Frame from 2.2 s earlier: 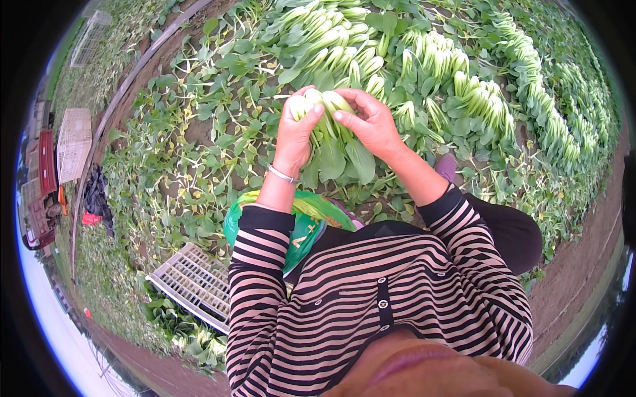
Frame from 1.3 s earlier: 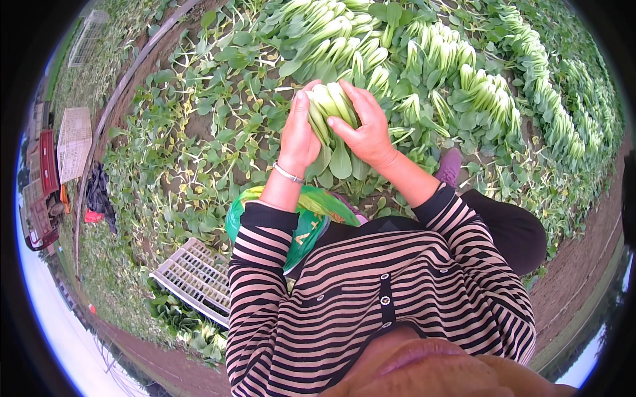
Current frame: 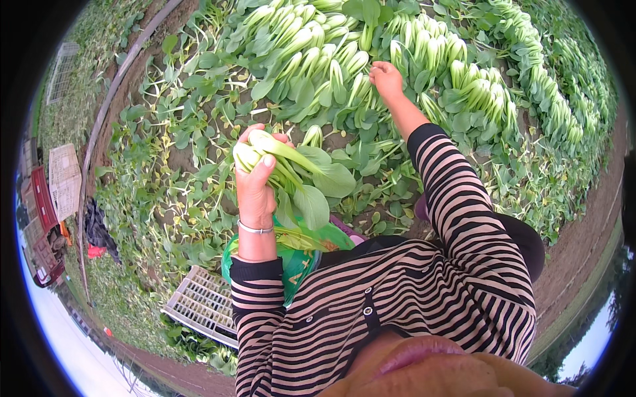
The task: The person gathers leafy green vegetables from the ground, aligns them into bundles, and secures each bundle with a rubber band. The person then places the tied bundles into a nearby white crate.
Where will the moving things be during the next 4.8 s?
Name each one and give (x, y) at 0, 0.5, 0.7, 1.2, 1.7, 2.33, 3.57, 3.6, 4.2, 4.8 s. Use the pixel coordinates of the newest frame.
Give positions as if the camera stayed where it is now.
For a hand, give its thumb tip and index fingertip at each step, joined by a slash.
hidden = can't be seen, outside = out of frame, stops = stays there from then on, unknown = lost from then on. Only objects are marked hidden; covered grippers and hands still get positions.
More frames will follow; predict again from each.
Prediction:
bunch of bok choy: (283, 169) (254, 167) (258, 166) (295, 166) (315, 171) (301, 170) (288, 163) (288, 161) (293, 155) (285, 161)
bok choy head: (362, 87) (362, 87) (363, 100) (364, 115) (321, 209) hidden hidden hidden hidden hidden
bok choy head: (402, 123) (402, 123) (402, 123) (402, 123) (402, 123) (402, 123) (409, 106) (410, 105) (311, 170) hidden
left hand: (274, 156)/(259, 126) (217, 157)/(211, 127) (228, 151)/(219, 122) (288, 148)/(274, 113) (319, 159)/(304, 121) (303, 157)/(285, 118) (280, 145)/(265, 114) (282, 144)/(266, 113) (295, 141)/(277, 112) (296, 167)/(265, 113)
right hand: (371, 66)/(370, 63) (375, 86)/(369, 74) (370, 100)/(370, 84) (372, 97)/(371, 75) (331, 138)/(324, 106) (310, 144)/(308, 106) (408, 99)/(412, 86) (410, 97)/(413, 82) (313, 157)/(309, 124) (305, 167)/(308, 121)

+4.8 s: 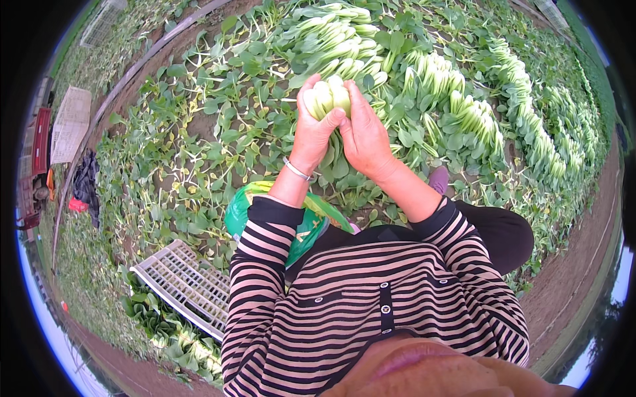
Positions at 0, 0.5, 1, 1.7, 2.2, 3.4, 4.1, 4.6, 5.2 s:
bunch of bok choy: (328, 109) (339, 127) (299, 112) (272, 116) (259, 114) (254, 115) (318, 128) (352, 188) (372, 203)
bok choy head: hidden hidden (377, 80) (364, 93) (360, 138) (342, 138) (407, 115) (412, 140) (419, 158)
bok choy head: hidden hidden (336, 118) (336, 118) hidden (332, 130) (380, 109) (377, 137) (401, 155)
left hand: (342, 107)/(319, 77) (338, 125)/(329, 87) (272, 103)/(271, 75) (224, 106)/(242, 82) (212, 108)/(226, 80) (212, 104)/(221, 81) (308, 109)/(304, 82) (354, 174)/(340, 129) (380, 197)/(362, 144)
right hand: (342, 118)/(353, 83) (357, 109)/(347, 78) (359, 134)/(356, 129) (383, 79)/(379, 74) (343, 124)/(345, 116) (327, 132)/(339, 134) (392, 108)/(386, 92) (390, 148)/(386, 116) (401, 166)/(398, 131)

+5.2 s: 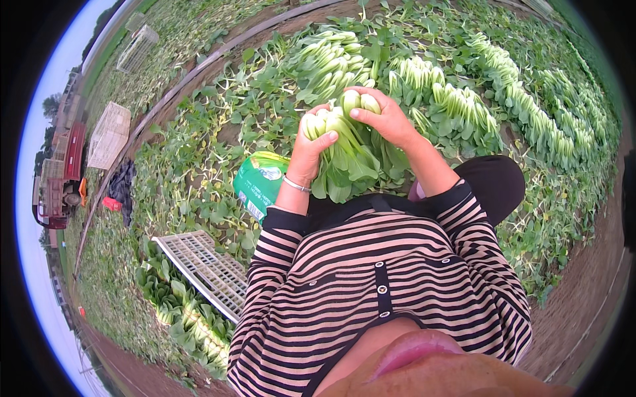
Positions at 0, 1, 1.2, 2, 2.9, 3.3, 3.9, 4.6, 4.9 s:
bunch of bok choy: (338, 147) (325, 123) (323, 125) (304, 133) (246, 190) (246, 196) (248, 192) stops
bok choy head: hidden hidden hidden hidden (365, 85) (365, 85) (367, 86) (333, 105) (273, 200)
left hand: (337, 134)/(326, 106) (341, 129)/(308, 102) (339, 130)/(303, 106) (314, 135)/(281, 105) (255, 193)/(229, 172) (255, 198)/(226, 183) (257, 197)/(229, 180) (258, 187)/(229, 170) (258, 183)/(230, 165)
right hand: (351, 112)/(348, 92) (340, 112)/(337, 92) (337, 120)/(336, 94) (316, 125)/(311, 96) (259, 195)/(249, 161) (319, 115)/(318, 110) (364, 86)/(372, 85) (337, 67)/(327, 79) (267, 178)/(264, 182)

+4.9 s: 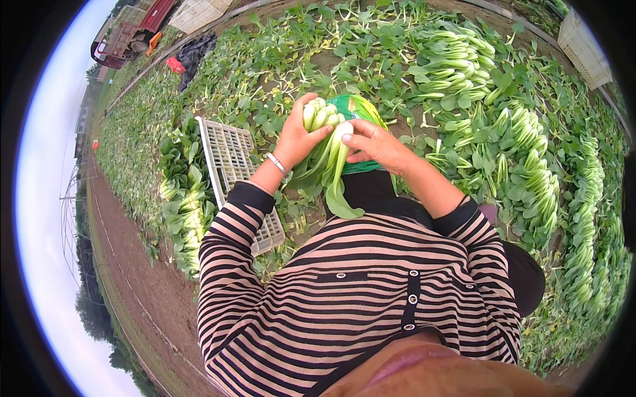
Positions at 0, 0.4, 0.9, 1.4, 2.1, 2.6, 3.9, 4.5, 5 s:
bok choy head: (338, 159) (331, 154) (318, 152) (325, 131) hidden hidden hidden hidden hidden
bok choy head: hidden hidden hidden hidden (474, 99) (474, 102) (324, 136) hidden hidden
left hand: (331, 128)/(314, 95) (323, 126)/(317, 92) (320, 121)/(315, 94) (332, 162)/(312, 96) (328, 153)/(303, 107) (332, 152)/(304, 108) (321, 142)/(311, 95) (324, 151)/(302, 104) (322, 151)/(299, 105)
right hand: (343, 132)/(337, 131) (330, 134)/(335, 124) (327, 140)/(329, 127) (314, 145)/(329, 136) (465, 105)/(467, 104) (476, 97)/(487, 102) (325, 135)/(331, 126) (414, 108)/(414, 107) (472, 144)/(473, 139)

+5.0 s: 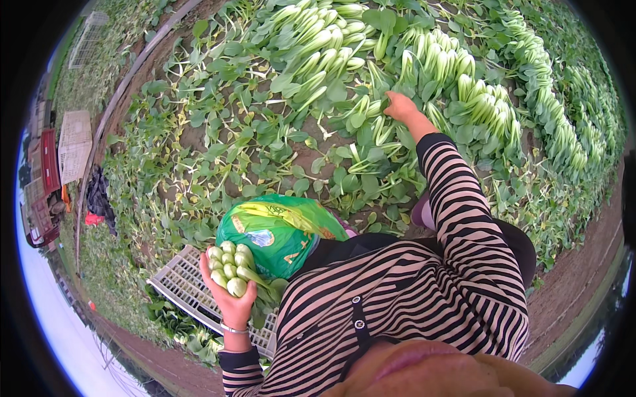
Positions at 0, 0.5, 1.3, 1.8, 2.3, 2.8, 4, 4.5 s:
bok choy head: (372, 109) (372, 109) (327, 167) (281, 214) (258, 274) (254, 281) hidden hidden
left hand: (254, 283)/(202, 254) (255, 281)/(202, 255) (251, 273)/(199, 246) (246, 273)/(198, 244) (247, 273)/(199, 241) (248, 283)/(201, 240) (260, 289)/(203, 254) (260, 289)/(204, 258)
right hand: (388, 108)/(387, 100) (360, 106)/(368, 103) (319, 136)/(324, 130) (284, 225)/(271, 206) (251, 282)/(245, 259) (249, 283)/(248, 267) (332, 81)/(339, 77) (352, 62)/(358, 53)

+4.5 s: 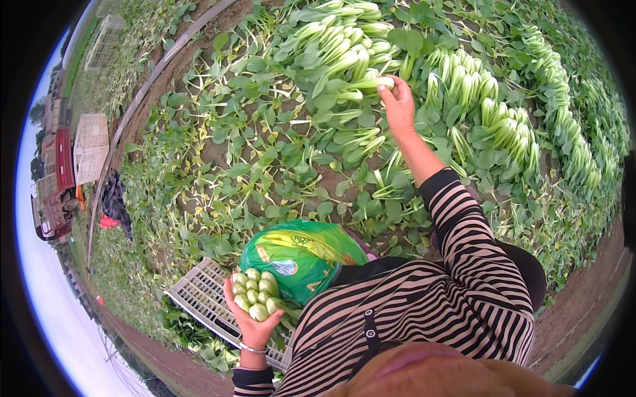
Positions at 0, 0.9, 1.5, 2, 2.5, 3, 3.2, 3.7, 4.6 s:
pair of bok choy heads: (372, 84) (377, 94) (398, 104) (304, 232) (296, 223) (294, 232) (295, 235) (293, 232) (278, 283)
left hand: (283, 313)/(227, 279) (283, 313)/(226, 278) (284, 306)/(229, 270) (283, 307)/(226, 271) (286, 304)/(228, 267) (283, 300)/(228, 265) (283, 299)/(227, 265) (280, 299)/(222, 266) (270, 310)/(222, 263)
right hand: (379, 85)/(384, 75) (368, 73)/(374, 73) (395, 92)/(397, 80) (303, 246)/(288, 230) (295, 239)/(286, 217) (298, 248)/(284, 219) (303, 250)/(284, 226) (300, 248)/(291, 226) (272, 297)/(267, 272)

